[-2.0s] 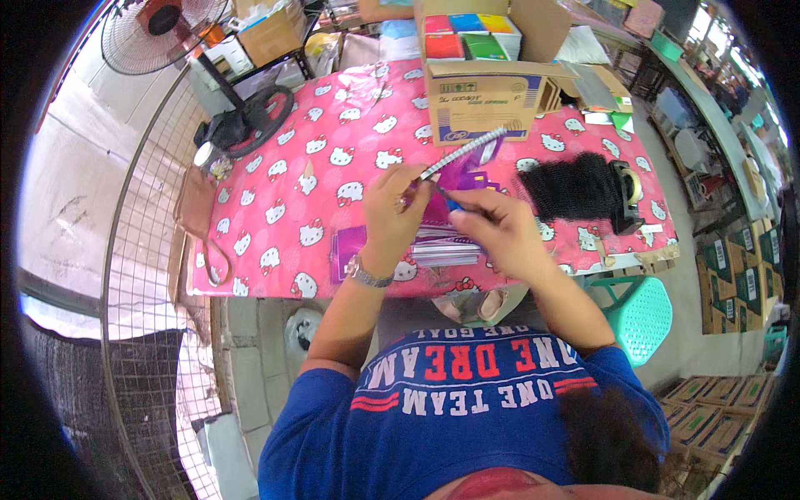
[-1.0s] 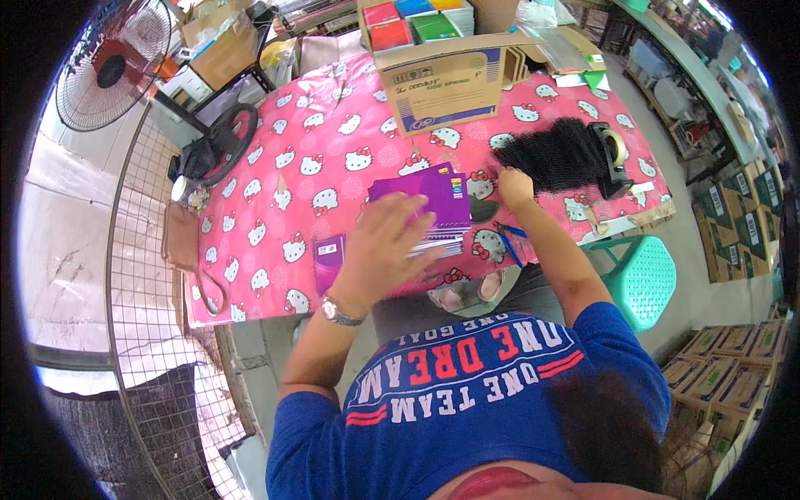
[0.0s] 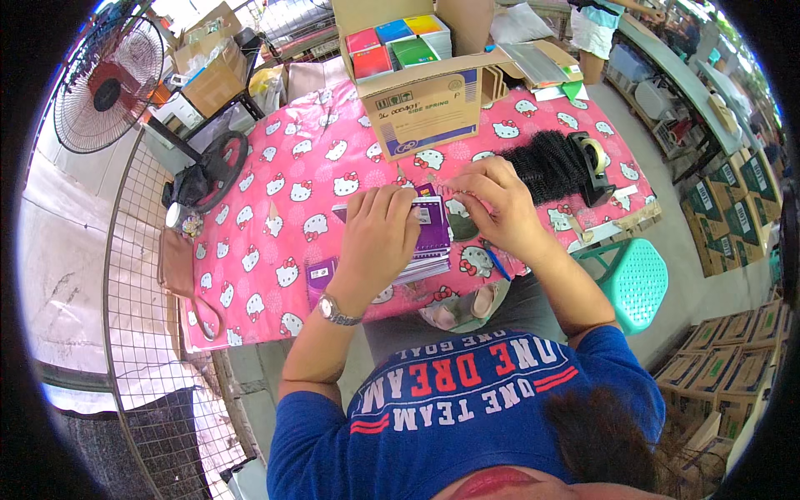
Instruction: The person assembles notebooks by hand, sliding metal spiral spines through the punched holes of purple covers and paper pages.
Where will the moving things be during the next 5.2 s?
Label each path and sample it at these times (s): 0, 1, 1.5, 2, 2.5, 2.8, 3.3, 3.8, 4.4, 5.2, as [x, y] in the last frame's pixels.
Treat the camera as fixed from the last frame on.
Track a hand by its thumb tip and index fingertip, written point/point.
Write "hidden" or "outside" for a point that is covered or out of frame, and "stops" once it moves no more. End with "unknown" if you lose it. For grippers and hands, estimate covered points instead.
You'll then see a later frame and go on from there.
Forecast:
blue-handled pliers: [495, 256] [495, 256] [495, 256] [495, 256] [495, 256] [495, 256] [495, 256] [495, 256] [400, 232] [486, 261]
dark green rubber pad: [461, 226] [461, 226] [448, 222] [455, 182] [410, 187] [423, 158] [388, 174] [460, 211] [468, 211] [468, 211]
purple notebook: [415, 220] [418, 218] [414, 216] [419, 216] [410, 216] [407, 209] [413, 205] [407, 186] [418, 189] [320, 267]
black spiral coil: [469, 196] [461, 205] [483, 229] [471, 217] [466, 218] [436, 205] [426, 195] [390, 166] [397, 171] [307, 271]
left hand: [412, 213]/[413, 195] [416, 222]/[427, 194] [425, 228]/[418, 206] [420, 220]/[399, 199] [371, 212]/[367, 196] [374, 206]/[368, 193] [381, 203]/[371, 183] [359, 198]/[356, 189] [362, 205]/[357, 196] [289, 278]/[287, 272]
right hand: [465, 199]/[451, 184] [461, 215]/[444, 172] [448, 229]/[460, 205] [469, 193]/[424, 179] [439, 195]/[403, 181] [455, 148]/[400, 146] [413, 170]/[374, 161] [459, 238]/[461, 212] [398, 255]/[394, 207] [491, 270]/[485, 254]

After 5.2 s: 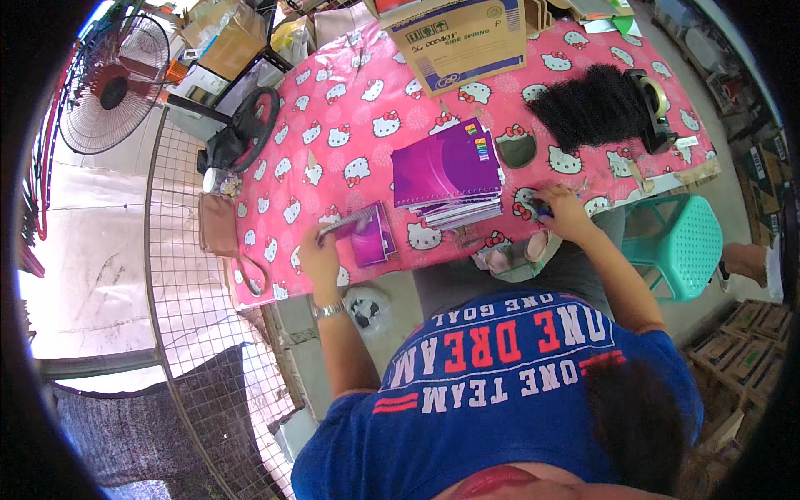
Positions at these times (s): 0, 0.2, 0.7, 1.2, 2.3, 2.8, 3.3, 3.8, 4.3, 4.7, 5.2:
dark green rubber pad: [516, 150] [516, 150] [516, 150] [516, 150] hidden [500, 149] [469, 127] [449, 96] [441, 86] [484, 116] [524, 151]
purple notebook: [348, 225] [391, 252] [391, 252] [391, 252] [391, 252] [391, 252] [391, 252] [391, 252] [391, 252] [391, 252] hidden
purple notebook: [445, 165] [445, 165] [445, 165] [431, 152] [443, 156] [431, 151] [433, 154] [427, 152] [426, 148] [436, 133] [432, 132]
black spiral coil: hidden hidden hidden [511, 120] [485, 146] [545, 170] [527, 163] [489, 138] [466, 127] [453, 111] [430, 110]
left hand: [328, 231]/[325, 224] [364, 217]/[363, 211] [459, 197]/[463, 172] [426, 160]/[439, 150] [459, 159]/[459, 136] [446, 157]/[429, 139] [448, 154]/[432, 134] [413, 150]/[401, 133] [414, 146]/[398, 127] [404, 137]/[395, 126] [395, 143]/[394, 136]
right hand: [544, 215]/[537, 197] [536, 160]/[535, 146] [546, 118]/[547, 116] [519, 130]/[497, 108] [500, 156]/[480, 119] [497, 156]/[507, 134] [512, 123]/[458, 106] [473, 118]/[430, 96] [460, 85]/[416, 86] [483, 114]/[486, 106] [535, 220]/[538, 190]

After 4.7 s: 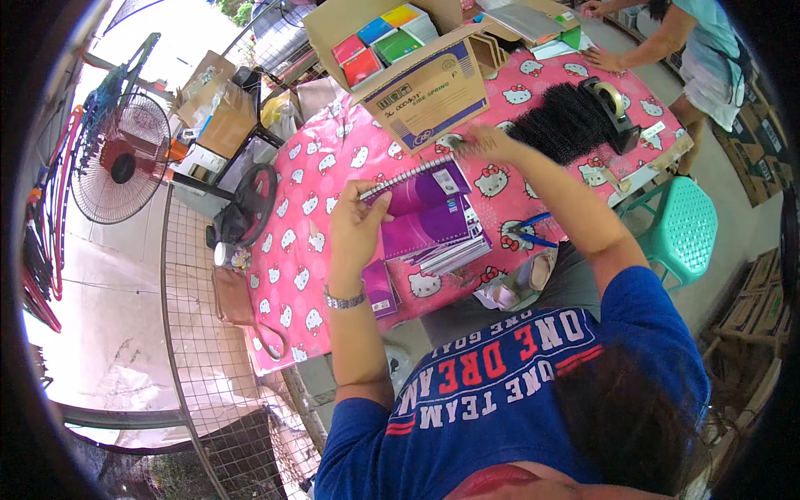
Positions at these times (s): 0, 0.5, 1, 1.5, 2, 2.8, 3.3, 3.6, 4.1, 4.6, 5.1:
blue-handled pliers: [529, 231] [519, 239] [359, 264] [358, 249] [373, 242] [508, 239] [521, 240] stops
dark green rubber pad: [449, 167] [489, 188] stops
purple notebook: [416, 189] [398, 194] [400, 196] [393, 193] [398, 195] [373, 290] [399, 284] stops
purple notebook: [428, 227] [428, 227] [428, 227] [428, 227] [428, 227] [428, 227] [428, 227] [424, 205] [426, 194] [434, 196] [420, 195]
black spiral coil: [425, 166] [404, 170] [407, 169] [401, 169] [411, 176] hidden hidden hidden hidden hidden hidden
black spiral coil: hidden hidden hidden hidden hidden hidden hidden [507, 137] [466, 168] [449, 174] [476, 170]
left hand: [388, 197]/[379, 189] [379, 204]/[379, 197] [382, 206]/[378, 201] [372, 205]/[370, 201] [382, 221]/[377, 204] [359, 307]/[355, 307] [429, 249]/[426, 230] [413, 228]/[419, 211] [415, 197]/[419, 184] [425, 202]/[430, 173] [385, 206]/[385, 184]
right hand: [458, 162]/[461, 154] [526, 249]/[523, 220] [453, 256]/[440, 212] [425, 251]/[413, 209] [413, 242]/[405, 208] [518, 244]/[518, 227] [514, 153]/[516, 151] [508, 135]/[504, 130] [462, 174]/[446, 162] [461, 187]/[444, 159] [480, 198]/[479, 180]

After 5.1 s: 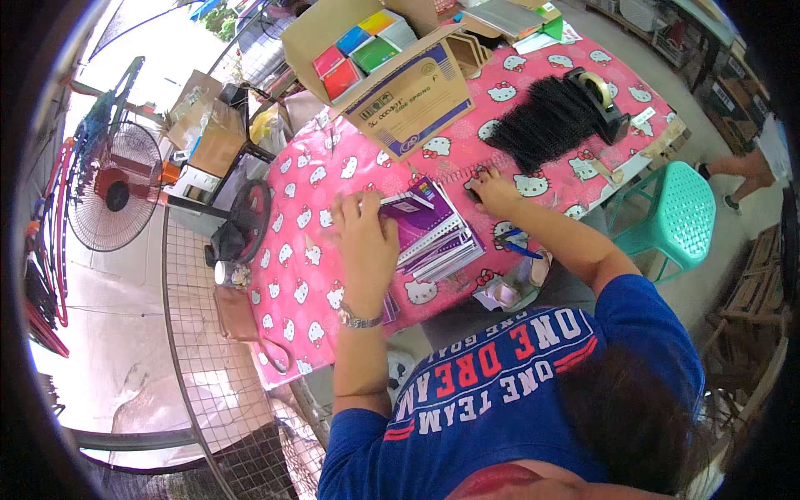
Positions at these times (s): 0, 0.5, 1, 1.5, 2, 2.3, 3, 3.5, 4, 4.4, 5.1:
blue-handled pliers: [516, 242] [516, 242] [516, 242] [516, 242] [516, 242] [504, 213] [396, 237] [511, 238] stops
dark green rubber pad: [475, 191] [434, 164] [404, 170] [392, 154] [478, 189] stops
purple notebook: [402, 207] [403, 209] [401, 200] [396, 203] [374, 195] [370, 202] [279, 258] [335, 289] [377, 312] stops
purple notebook: [424, 226] [424, 226] [424, 226] [424, 226] [424, 226] [424, 226] [424, 226] [424, 226] [424, 226] [398, 222] [404, 221]
black spiral coil: [460, 175] [459, 200] [431, 178] [413, 186] [383, 174] [388, 172] [357, 184] [346, 287] hidden hidden hidden
black spiral coil: hidden hidden hidden hidden hidden hidden hidden hidden hidden [494, 108] [466, 166]
left hand: [371, 218]/[370, 197] [396, 212]/[387, 198] [378, 204]/[369, 195] [381, 204]/[372, 193] [365, 207]/[364, 201] [365, 204]/[365, 197] [340, 237]/[333, 232] [330, 302]/[328, 292] [350, 264]/[348, 253] [431, 252]/[432, 229] [399, 254]/[403, 230]
right hand: [470, 200]/[468, 181] [444, 158]/[415, 166] [421, 169]/[398, 168] [393, 161]/[367, 164] [495, 227]/[490, 195] [496, 229]/[495, 202] [408, 233]/[396, 213] [505, 208]/[500, 195] [508, 142]/[510, 142] [500, 113]/[488, 98] [483, 184]/[467, 165]

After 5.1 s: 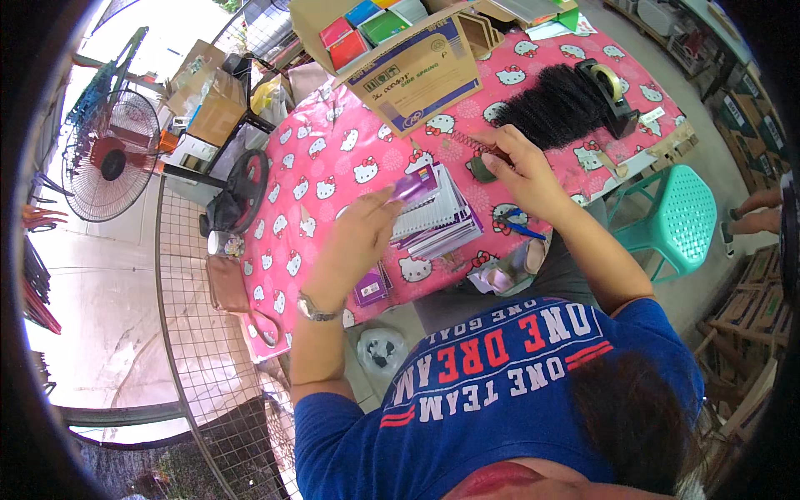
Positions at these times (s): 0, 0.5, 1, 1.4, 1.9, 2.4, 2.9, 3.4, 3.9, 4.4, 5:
dark green rubber pad: [482, 169] [482, 169] [482, 169] [482, 169] [464, 154] [446, 141] [429, 129] [428, 138] [404, 150] [403, 133] [489, 167]
purple notebook: [406, 191] [394, 188] [405, 189] [408, 185] [408, 188] [414, 188] [399, 199] [406, 187] [406, 179] [410, 182] [401, 165]
black spiral coil: [472, 142] [480, 149] [487, 157] [428, 162] [437, 175] [435, 177] [451, 206] [465, 171] [441, 159] [415, 165] [396, 147]
left hand: [396, 228]/[402, 203] [379, 199]/[384, 179] [391, 195]/[390, 172] [412, 187]/[402, 171] [413, 188]/[407, 175] [421, 192]/[416, 173] [408, 196]/[388, 181] [391, 186]/[377, 174] [390, 180]/[377, 169] [392, 178]/[380, 167] [371, 180]/[370, 174]
right hand: [489, 162]/[474, 141] [464, 241]/[442, 209] [496, 196]/[483, 169] [433, 201]/[429, 161] [450, 180]/[418, 163] [442, 170]/[422, 144] [448, 147]/[437, 128] [444, 158]/[411, 148] [420, 146]/[383, 147] [409, 145]/[381, 151] [508, 220]/[507, 191]

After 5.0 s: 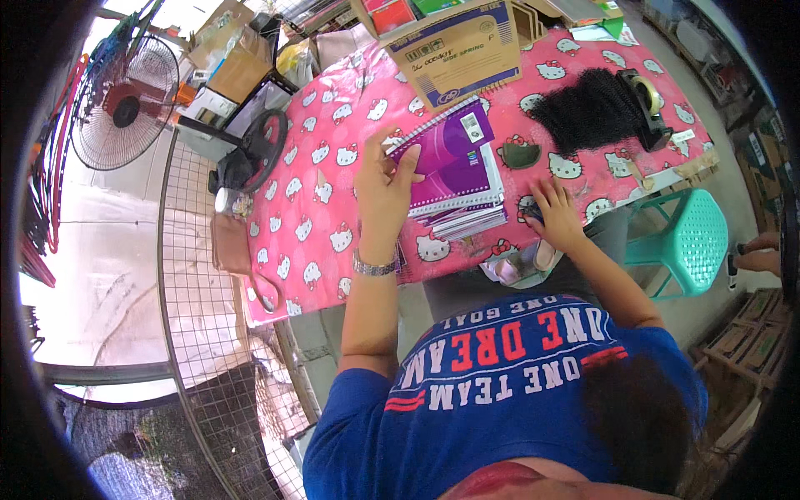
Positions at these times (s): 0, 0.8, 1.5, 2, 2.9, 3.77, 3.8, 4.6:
blue-handled pliers: [535, 214] [419, 186] [528, 207] [578, 207] stops
dark green rubber pad: [520, 155] [520, 155] [520, 155] [520, 155] [520, 155] hidden hidden [509, 117]
purple notebook: [440, 139] [443, 133] [369, 246] hidden hidden hidden hidden hidden
purple notebook: [448, 184] [448, 184] [448, 184] [448, 184] [449, 164] [457, 166] [458, 166] [448, 168]
black spiral coil: hidden hidden hidden hidden [471, 138] [480, 156] [482, 156] [533, 175]
left hand: [405, 150]/[403, 144] [394, 168]/[395, 152] [353, 257]/[348, 254] [410, 211]/[399, 191] [452, 160]/[451, 144] [462, 172]/[465, 149] [461, 173]/[464, 150] [459, 170]/[440, 151]
right hand: [530, 213]/[533, 184] [422, 191]/[417, 161] [530, 214]/[530, 196] [547, 132]/[548, 123] [480, 177]/[472, 136] [492, 162]/[484, 134] [488, 164]/[480, 136] [506, 104]/[467, 93]

